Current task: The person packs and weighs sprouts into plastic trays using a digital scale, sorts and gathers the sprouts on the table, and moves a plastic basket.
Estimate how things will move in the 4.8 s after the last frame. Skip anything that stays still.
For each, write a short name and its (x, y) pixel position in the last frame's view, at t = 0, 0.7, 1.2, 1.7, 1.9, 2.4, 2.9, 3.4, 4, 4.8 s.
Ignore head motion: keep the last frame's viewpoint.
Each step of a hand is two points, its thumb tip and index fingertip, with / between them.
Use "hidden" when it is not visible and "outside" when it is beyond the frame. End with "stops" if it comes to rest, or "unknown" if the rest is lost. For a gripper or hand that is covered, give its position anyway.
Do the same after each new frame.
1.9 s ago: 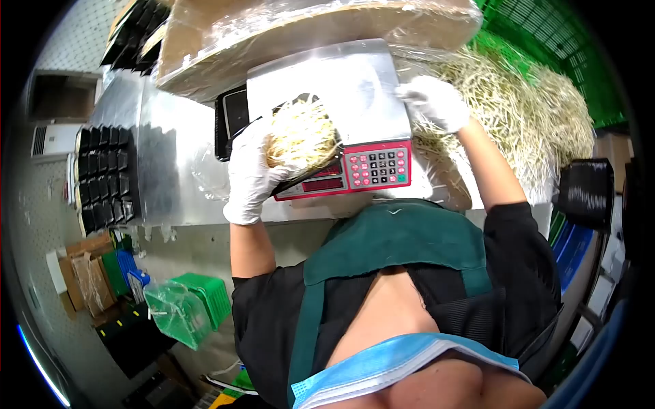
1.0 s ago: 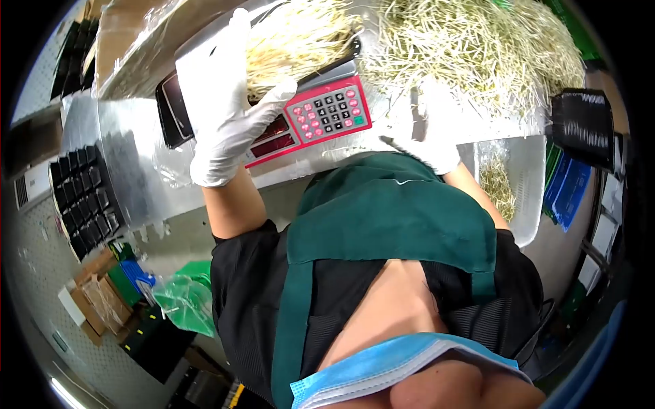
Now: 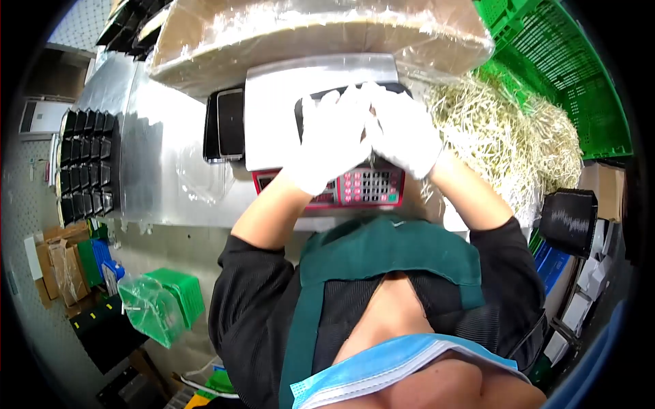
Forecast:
black plastic tray: (353, 115) (358, 116) (358, 117) (367, 110) (364, 112) (361, 121) (363, 124) (365, 123) (383, 121) (374, 132)
clear plastic lid: hidden hidden hidden outside (367, 105) (361, 116) (363, 122) (364, 120) (383, 119) (373, 130)
left hand: (368, 134)/(365, 94) (376, 149)/(362, 80) (379, 146)/(361, 80) (388, 148)/(355, 66) (347, 129)/(328, 62) (305, 97)/(300, 78) (312, 97)/(307, 87) (295, 94)/(294, 86) (356, 160)/(358, 161) (359, 154)/(371, 180)
right hand: (368, 121)/(362, 96) (385, 33)/outside (370, 34)/(350, 16) outside (442, 111)/(421, 99) (397, 76)/(398, 75) (399, 86)/(394, 91) (394, 82)/(393, 82) (384, 58)/(392, 58) (342, 63)/(361, 63)

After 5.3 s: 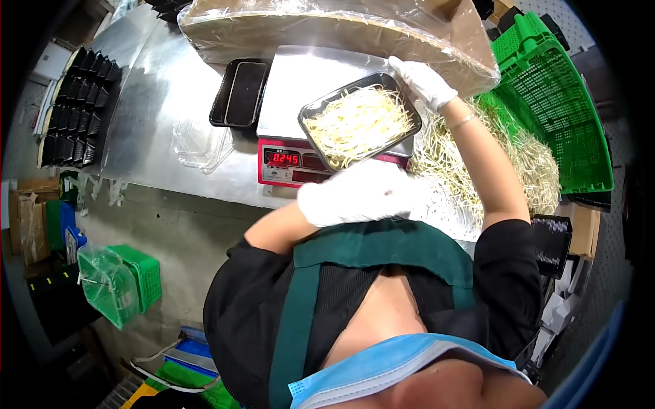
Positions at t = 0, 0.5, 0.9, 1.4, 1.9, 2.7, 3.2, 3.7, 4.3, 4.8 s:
black plastic tray: (359, 122) (362, 125) (358, 136) (366, 127) (384, 177) (204, 73) (158, 90) stops
clear plastic lid: (359, 121) (362, 124) (358, 135) (366, 127) (392, 196) (200, 72) (155, 86) stops
black plastic tray: hidden hidden hidden hidden hidden hidden hidden (545, 241) (418, 111) (391, 96)
bunch of bean sprouts: hidden hidden hidden hidden hidden hidden hidden hidden (549, 177) (535, 153)
left hand: (416, 195)/(411, 179) (320, 96)/(321, 91) (321, 110)/(322, 104) (341, 112)/(343, 110) (342, 202)/(349, 172) (195, 100)/(194, 101) (159, 105)/(146, 120) (449, 211)/(457, 175) (423, 126)/(411, 110) (329, 121)/(293, 104)
right hand: (385, 60)/(390, 80) (356, 66)/(368, 77) (339, 71)/(339, 33) (373, 73)/(373, 79) (417, 166)/(424, 166) (407, 101)/(420, 74) (537, 186)/(550, 173) (558, 247)/(561, 251) (529, 179)/(542, 160) (536, 166)/(545, 153)

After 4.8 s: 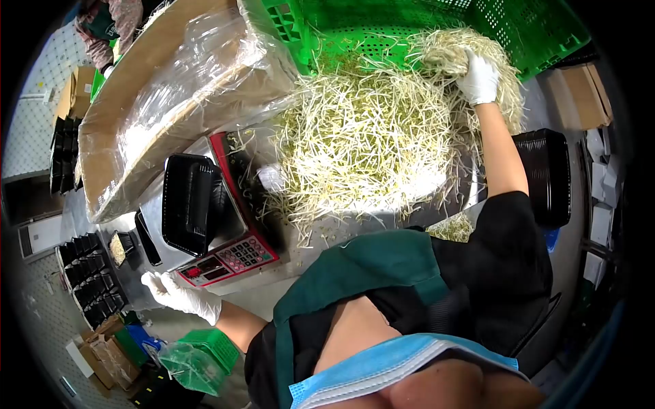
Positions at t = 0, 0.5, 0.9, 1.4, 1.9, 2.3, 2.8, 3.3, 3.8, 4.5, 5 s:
black plastic tray: (191, 203) (191, 203) (191, 203) (191, 203) (191, 203) (191, 203) (191, 203) (191, 203) (194, 196) (197, 212) (204, 223)
bunch of bean sprouts: (450, 56) (348, 150) (360, 126) (331, 166) (344, 149) (349, 166) (334, 185) (325, 147) (326, 160) (183, 224) (198, 222)
left hand: (163, 274)/(147, 274) (274, 218)/(258, 191) (336, 157)/(320, 100) (333, 197)/(299, 135) (324, 168)/(309, 123) (292, 194)/(284, 165) (323, 217)/(292, 171) (212, 248)/(194, 237) (193, 229)/(168, 223) (194, 237)/(188, 213) (216, 238)/(170, 208)
right hand: (463, 72)/(465, 45) (380, 161)/(378, 110) (387, 127)/(380, 93) (349, 172)/(360, 118) (387, 160)/(364, 106) (409, 151)/(396, 127) (350, 166)/(375, 97) (337, 167)/(343, 101) (349, 179)/(341, 135) (189, 231)/(178, 213) (223, 230)/(194, 194)

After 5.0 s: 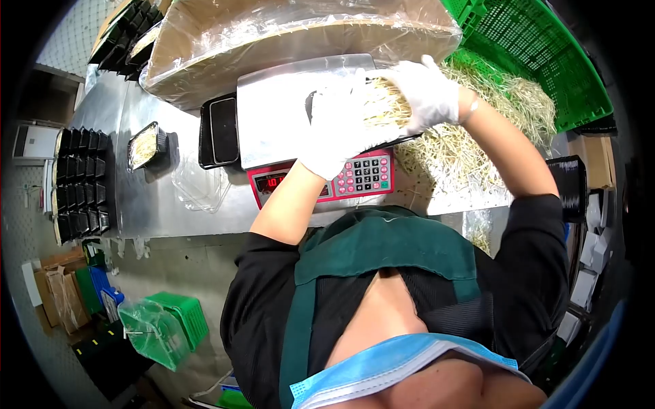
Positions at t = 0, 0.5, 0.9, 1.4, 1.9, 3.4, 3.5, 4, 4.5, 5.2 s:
black plastic tray: (366, 115) (363, 113) (368, 122) (351, 123) (321, 142) (354, 106) (351, 107) (351, 107) (346, 107) (339, 109)
clear plastic lid: hidden hidden hidden hidden hidden (400, 5) (423, 1) (393, 110) (346, 107) (339, 107)
bunch of bean sprouts: (381, 104) (386, 111) (378, 116) (364, 119) (337, 139) (362, 101) (356, 105) (356, 105) (347, 110) (338, 109)
left hand: (388, 129)/(362, 74) (391, 136)/(362, 88) (376, 136)/(351, 83) (382, 142)/(350, 87) (350, 168)/(330, 111) (377, 131)/(330, 59) (345, 127)/(289, 64) (361, 112)/(347, 65) (298, 86)/(299, 81) (309, 126)/(305, 115)
right hand: (395, 126)/(376, 82) (424, 113)/(399, 86) (463, 125)/(462, 97) (380, 102)/(371, 82) (362, 94)/(357, 78) outside outside (433, 105)/(433, 68) (379, 73)/(373, 73) (362, 86)/(369, 56)

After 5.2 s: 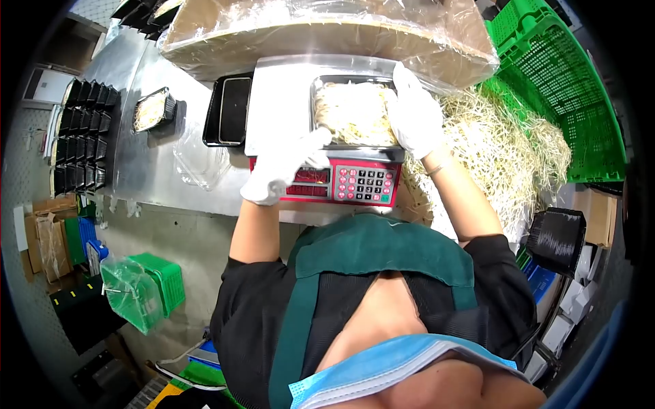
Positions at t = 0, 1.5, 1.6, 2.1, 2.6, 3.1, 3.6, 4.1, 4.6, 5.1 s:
black plastic tray: (357, 116) (145, 104) stops
clear plastic lid: (357, 111) (141, 100) stops
black plastic tray: hidden (560, 234) (559, 235) (532, 173) (336, 98) (345, 89) stops
bunch of bean sprouts: (355, 113) (141, 102) stops
bunch of bean sprouts: hidden hidden hidden hidden (544, 134) (519, 128) (491, 148) (498, 158) (482, 158) (470, 170)
left hand: (322, 127)/(321, 115) (182, 98)/(190, 97) (264, 97)/(263, 90) (517, 187)/(502, 143) (334, 120)/(306, 111) (466, 139)/(477, 119) (498, 165)/(490, 122) (478, 160)/(491, 136) (445, 172)/(442, 138) (444, 206)/(466, 180)
right hand: (386, 96)/(400, 66) (579, 245)/(595, 252) (576, 245)/(586, 251) (549, 212)/(549, 205) (549, 137)/(551, 115) (528, 137)/(527, 134) (497, 151)/(500, 129) (518, 172)/(516, 135) (510, 179)/(528, 148) (480, 164)/(494, 129)

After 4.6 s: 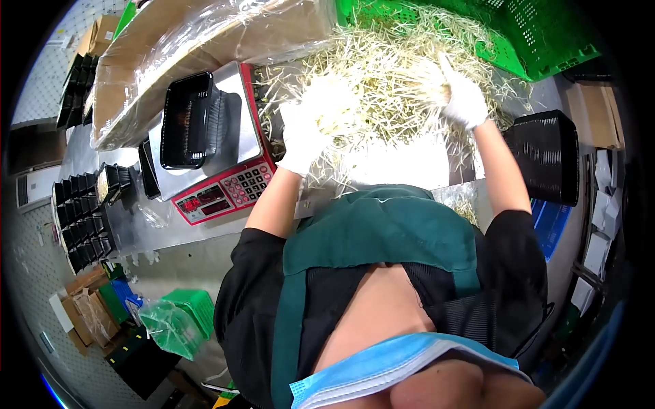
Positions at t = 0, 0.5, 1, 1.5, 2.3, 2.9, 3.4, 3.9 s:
black plastic tray: (191, 120) (191, 120) (191, 120) (191, 120) (191, 120) (189, 118) (250, 107) (218, 138)
bunch of bean sprouts: (379, 97) (353, 120) (362, 116) (364, 110) (342, 116) (357, 89) (219, 111) (196, 144)
left hand: (338, 133)/(320, 99) (343, 171)/(350, 134) (366, 124)/(338, 86) (325, 115)/(326, 89) (372, 174)/(375, 169) (191, 145)/(155, 157) (231, 146)/(209, 124) (201, 153)/(161, 116)
right hand: (435, 104)/(442, 56) (365, 107)/(367, 58) (365, 143)/(375, 87) (400, 110)/(385, 54) (342, 141)/(343, 70) (365, 114)/(361, 74) (226, 125)/(206, 100) (210, 168)/(186, 129)

